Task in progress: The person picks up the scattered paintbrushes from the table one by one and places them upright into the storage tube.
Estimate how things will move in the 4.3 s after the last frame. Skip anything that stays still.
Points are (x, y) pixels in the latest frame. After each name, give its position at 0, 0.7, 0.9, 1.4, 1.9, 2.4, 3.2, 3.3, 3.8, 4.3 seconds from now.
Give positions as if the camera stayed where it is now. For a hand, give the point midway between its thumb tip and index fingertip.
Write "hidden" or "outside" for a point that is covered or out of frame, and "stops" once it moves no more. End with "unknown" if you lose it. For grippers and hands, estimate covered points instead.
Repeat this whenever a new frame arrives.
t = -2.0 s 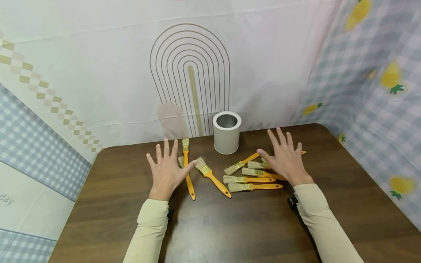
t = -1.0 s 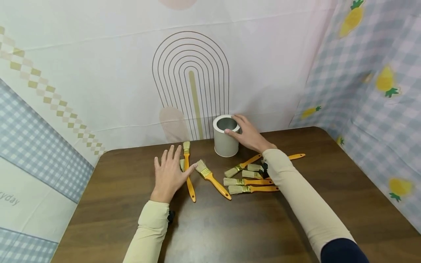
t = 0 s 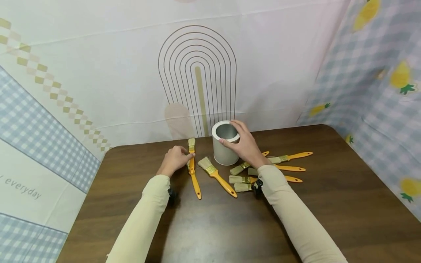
narrow paintbrush with orange handle: (192, 153) (194, 155) (194, 154) (191, 149) (190, 136) (195, 118) (211, 116) (212, 116) (221, 118) (221, 126)
left hand: (193, 156) (195, 156) (195, 154) (193, 152) (192, 136) (198, 119) (213, 114) (214, 114) (224, 114) (223, 119)

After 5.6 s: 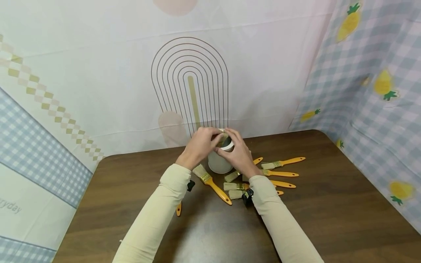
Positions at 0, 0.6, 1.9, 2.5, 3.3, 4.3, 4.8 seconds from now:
narrow paintbrush with orange handle: (179, 209) (179, 209) (178, 189) (180, 163) (201, 115) (214, 123) (218, 135)
left hand: (226, 135) (205, 140) (181, 189) (182, 162) (202, 113) (215, 116) (218, 131)

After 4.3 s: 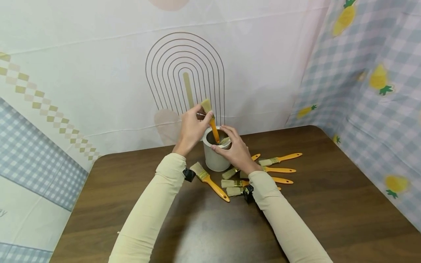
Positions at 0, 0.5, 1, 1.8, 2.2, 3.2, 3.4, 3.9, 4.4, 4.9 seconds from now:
white cylindrical storage tube: (217, 151) (217, 151) (217, 151) (218, 149) (218, 149) (218, 150) (218, 149) (218, 151) (215, 158) (214, 160)
narrow paintbrush with orange handle: (212, 121) (216, 134) (214, 136) (209, 143) stops
wide paintbrush with orange handle: (210, 182) (210, 182) (210, 182) (210, 182) (210, 181) (194, 178) (192, 175) (186, 154) (186, 129) (193, 115)
left hand: (213, 113) (216, 128) (217, 136) (199, 150) (204, 176) (196, 176) (195, 174) (190, 147) (187, 126) (195, 107)

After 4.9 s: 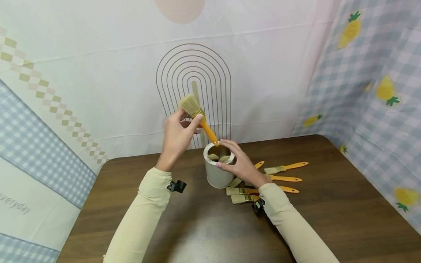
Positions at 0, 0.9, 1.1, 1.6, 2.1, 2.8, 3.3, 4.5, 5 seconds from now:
wide paintbrush with orange handle: (201, 121) (214, 146) (216, 150) (219, 153) (218, 153) (210, 151) stops
narrow paintbrush with orange handle: (287, 167) (287, 167) (287, 167) (287, 167) (287, 167) (287, 167) (287, 167) (284, 168) (272, 159)
left hand: (202, 113) (210, 140) (210, 144) (214, 144) (209, 137) (212, 150) stops
right hand: (219, 153) (220, 153) (220, 153) (219, 152) (220, 152) (219, 143) (252, 145) (287, 169) (275, 161)

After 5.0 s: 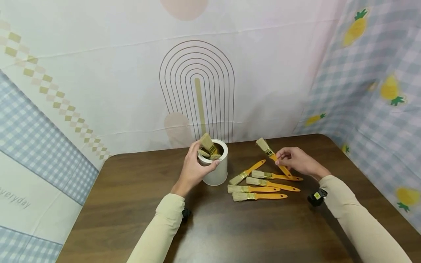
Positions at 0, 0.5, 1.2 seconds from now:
narrow paintbrush with orange handle: (274, 158) (265, 145) (238, 116)
right hand: (277, 160) (265, 143) (238, 113)

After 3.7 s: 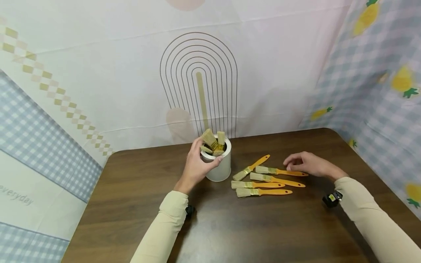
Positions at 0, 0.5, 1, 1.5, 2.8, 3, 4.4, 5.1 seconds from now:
paintbrush with orange handle: (281, 172) (280, 172) (284, 175) (278, 150) (227, 126) (226, 131) (223, 149) (223, 149)
right hand: (286, 167) (283, 174) (284, 174) (280, 151) (227, 112) (226, 118) (239, 138) (275, 177)

